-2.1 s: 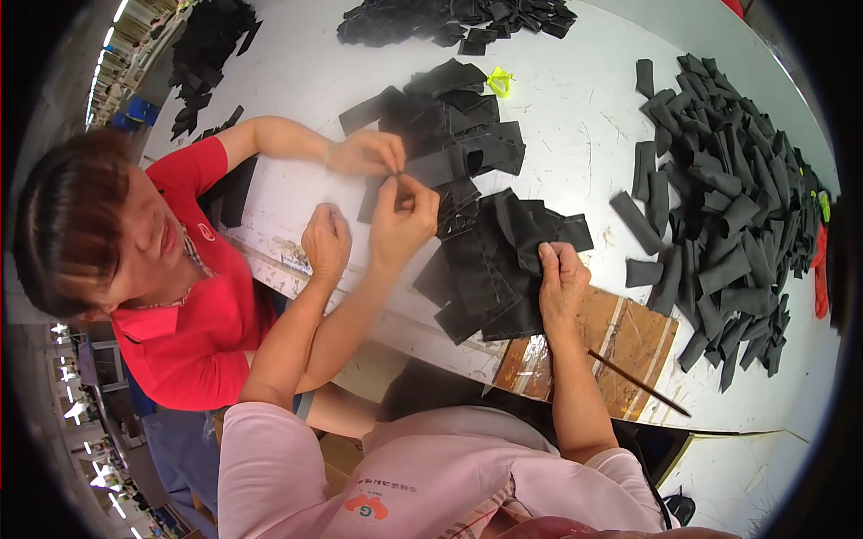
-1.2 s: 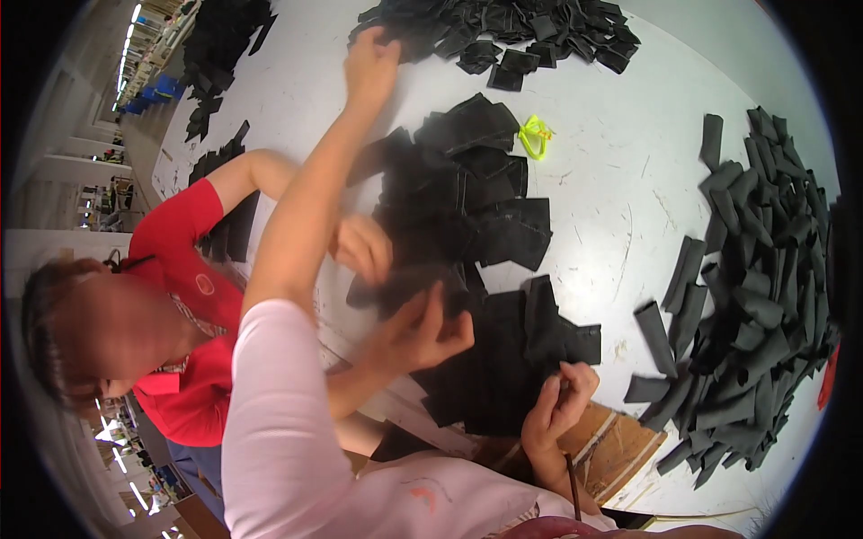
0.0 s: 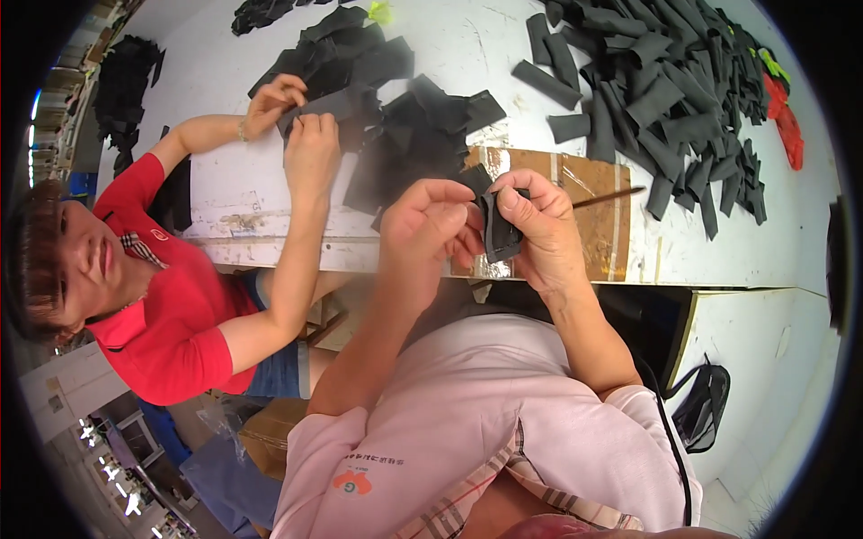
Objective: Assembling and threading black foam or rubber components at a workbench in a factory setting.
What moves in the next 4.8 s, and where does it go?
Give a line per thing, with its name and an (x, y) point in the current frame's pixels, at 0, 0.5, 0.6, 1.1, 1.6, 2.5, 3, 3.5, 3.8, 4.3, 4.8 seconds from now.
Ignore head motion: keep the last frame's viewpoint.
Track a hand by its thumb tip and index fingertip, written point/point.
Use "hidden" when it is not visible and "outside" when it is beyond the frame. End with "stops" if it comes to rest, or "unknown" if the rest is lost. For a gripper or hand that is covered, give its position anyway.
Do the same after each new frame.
small black fabric loop: (498, 225) (541, 228) (563, 244) (559, 224) (596, 231) (599, 194) (611, 194) (588, 183) (584, 180) (597, 182) (596, 183)
left hand: (462, 208)/(469, 201) (523, 233)/(521, 228) (532, 236)/(534, 231) (536, 229)/(538, 221) (570, 209)/(577, 189) (588, 174)/(564, 111) (599, 172)/(593, 170) (567, 165)/(569, 160) (545, 163)/(550, 156) (607, 191)/(619, 172) (593, 182)/(599, 167)
right hand: (504, 191)/(495, 189) (538, 237)/(564, 213) (544, 259)/(588, 232) (565, 240)/(575, 234) (628, 223)/(611, 241) (609, 166)/(601, 170) (594, 207)/(614, 183) (595, 195)/(604, 187) (601, 196)/(609, 188) (610, 197)/(610, 188) (600, 196)/(607, 189)

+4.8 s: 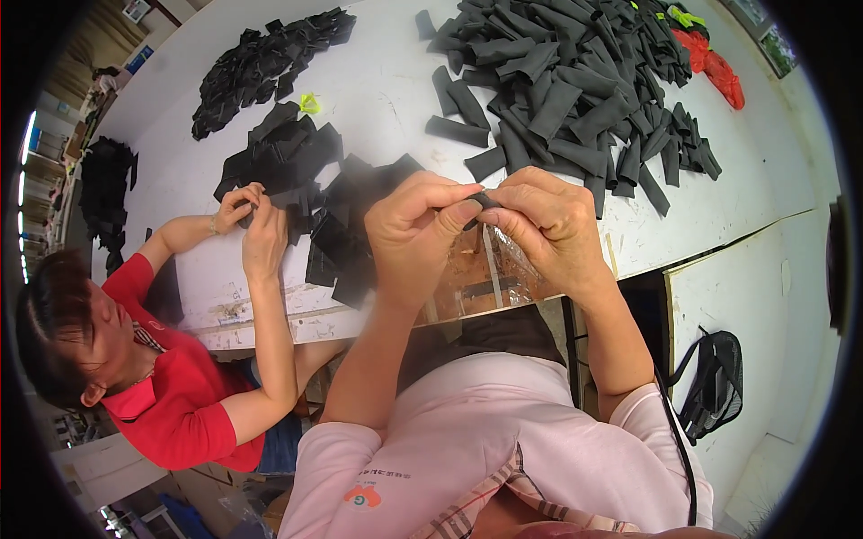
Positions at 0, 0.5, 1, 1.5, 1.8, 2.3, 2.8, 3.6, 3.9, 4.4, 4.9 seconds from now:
small black fabric loop: (480, 205) (486, 206) (487, 201) (513, 202) (504, 202) (499, 202) (502, 201) (450, 195) (395, 225) (365, 265) (333, 275)
left hand: (475, 205)/(475, 190) (478, 203)/(479, 193) (473, 204)/(474, 187) (480, 198)/(493, 176) (478, 204)/(478, 196) (471, 201)/(473, 194) (501, 205)/(502, 185) (386, 187)/(415, 175) (392, 248)/(388, 218) (357, 274)/(350, 258) (311, 284)/(307, 270)
right hand: (489, 215)/(495, 206) (490, 219)/(499, 209) (486, 214)/(494, 203) (497, 216)/(495, 201) (493, 216)/(493, 212) (490, 219)/(495, 214) (491, 221)/(493, 213) (484, 209)/(500, 202) (414, 247)/(418, 239) (350, 255)/(353, 252) (328, 284)/(332, 274)

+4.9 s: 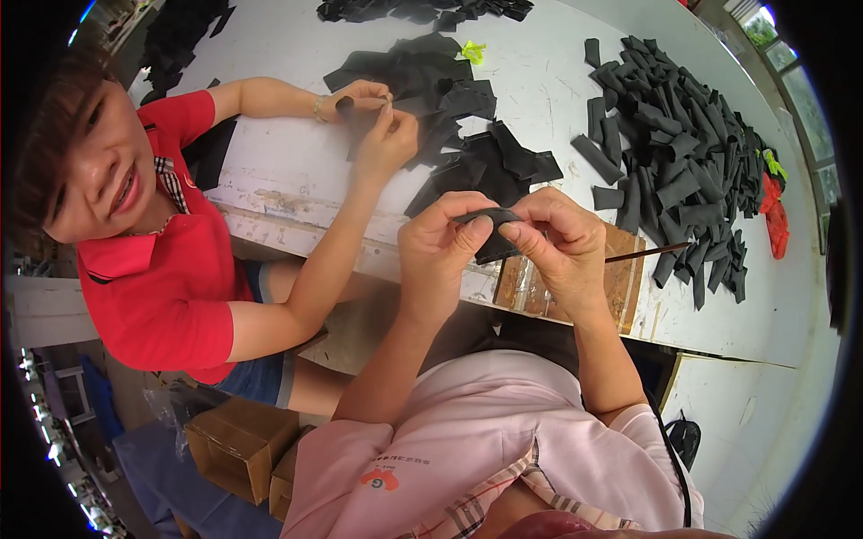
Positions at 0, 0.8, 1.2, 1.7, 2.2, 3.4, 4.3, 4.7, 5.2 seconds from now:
small black fabric loop: (491, 224) (397, 197) (375, 186) (348, 183) (353, 185) (313, 185) (313, 185) (386, 190) (430, 222)
left hand: (489, 223)/(491, 207) (392, 197)/(386, 178) (361, 188)/(356, 177) (333, 190)/(331, 175) (343, 189)/(346, 182) (407, 240)/(375, 212) (386, 235)/(365, 214) (393, 203)/(386, 181) (427, 221)/(427, 209)
right hand: (505, 232)/(511, 225) (406, 192)/(409, 179) (374, 165)/(374, 170) (344, 174)/(344, 166) (347, 170)/(348, 168) (473, 256)/(472, 252) (474, 253)/(472, 252) (470, 254)/(470, 253) (484, 245)/(482, 240)

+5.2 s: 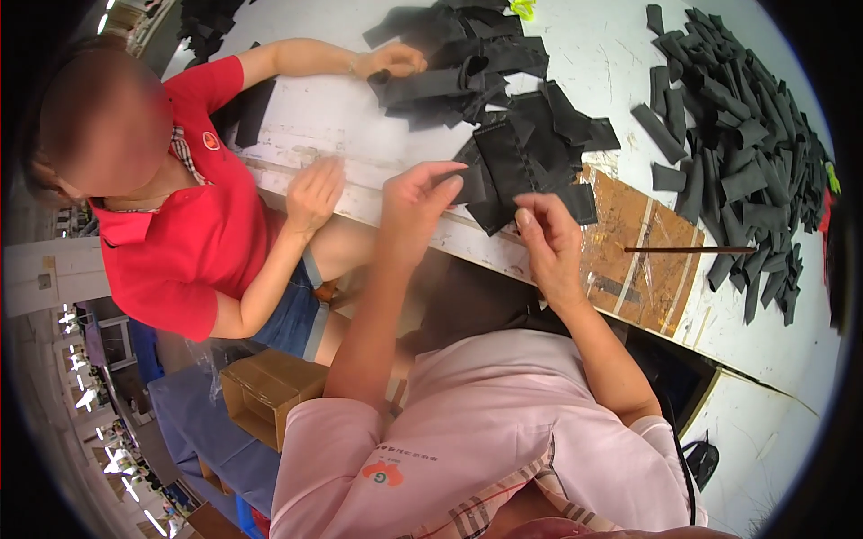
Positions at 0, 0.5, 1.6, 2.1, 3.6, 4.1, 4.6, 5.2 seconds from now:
small black fabric loop: (465, 185) (485, 226) (776, 240) (718, 233) (397, 90) (317, 116) stops
left hand: (459, 184)/(461, 170) (474, 225)/(470, 216) (579, 252)/(589, 237) (721, 227)/(732, 189) (387, 76)/(392, 72) (460, 154)/(455, 137) (519, 173)/(502, 154) (494, 172)/(474, 170)
right hand: (522, 214)/(521, 209) (502, 224)/(502, 219) (784, 268)/(781, 253) (720, 251)/(726, 244) (756, 320)/(758, 296) unknown

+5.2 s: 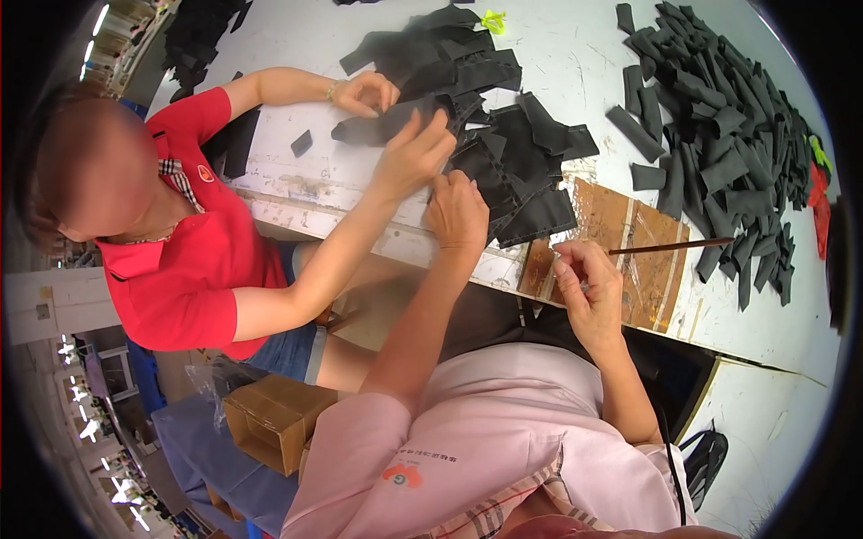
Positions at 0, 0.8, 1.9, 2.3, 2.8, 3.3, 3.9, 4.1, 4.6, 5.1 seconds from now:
long black stitched fabric sleeve: hidden hidden (600, 276) (594, 277) (589, 274) (587, 273) (575, 269) (570, 265) (546, 270) (527, 260)
left hand: (478, 187)/(458, 186) (472, 181)/(459, 185) (539, 291)/(551, 271) (545, 295)/(552, 280) (542, 292)/(548, 282) (539, 290)/(546, 280) (536, 280)/(539, 273) (534, 279)/(538, 273) (540, 281)/(534, 275) (530, 272)/(531, 263)
right hand: (563, 264)/(562, 250) (541, 264)/(542, 257) (621, 261)/(613, 253) (611, 258)/(603, 254) (606, 255)/(599, 248) (602, 255)/(596, 248) (590, 252)/(580, 245) (587, 257)/(578, 256) (539, 294)/(552, 269) (550, 280)/(551, 271)

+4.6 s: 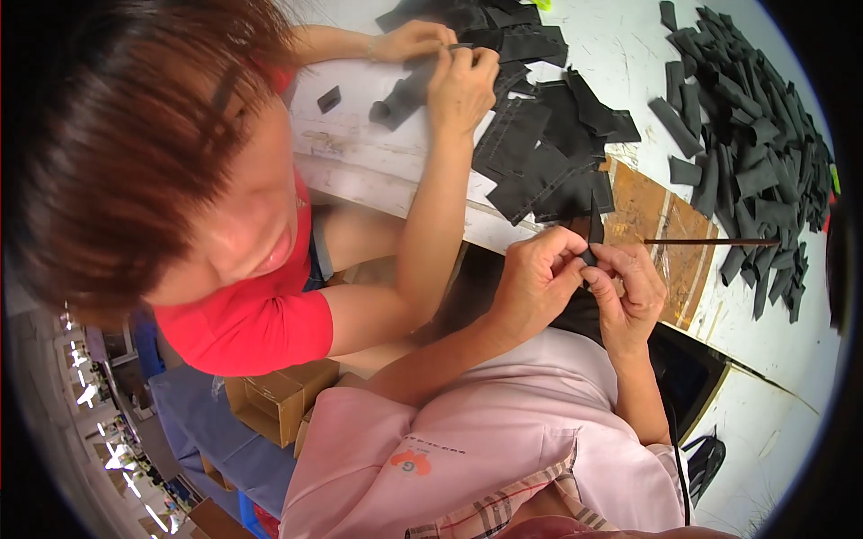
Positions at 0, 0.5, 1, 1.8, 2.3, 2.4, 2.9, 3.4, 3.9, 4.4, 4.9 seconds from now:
long black stitched fabric sleeve: (589, 251) (569, 239) (581, 243) (590, 254) (602, 243) (597, 238) (570, 234) (575, 242) (578, 251) (586, 268) (598, 287)
left hand: (580, 262)/(576, 255) (571, 251)/(573, 242) (581, 260)/(584, 238) (576, 267)/(578, 243) (583, 267)/(592, 227) (577, 263)/(589, 236) (554, 240)/(559, 224) (563, 251)/(579, 216) (568, 244)/(580, 233) (577, 262)/(582, 241) (586, 277)/(598, 259)
right hand: (582, 274)/(598, 250) (590, 263)/(593, 252) (592, 255)/(595, 252) (603, 249)/(597, 259) (618, 249)/(612, 253) (612, 243)/(609, 248) (583, 230)/(584, 240) (591, 230)/(587, 235) (592, 239)/(594, 245) (603, 249)/(601, 259) (614, 266)/(605, 268)

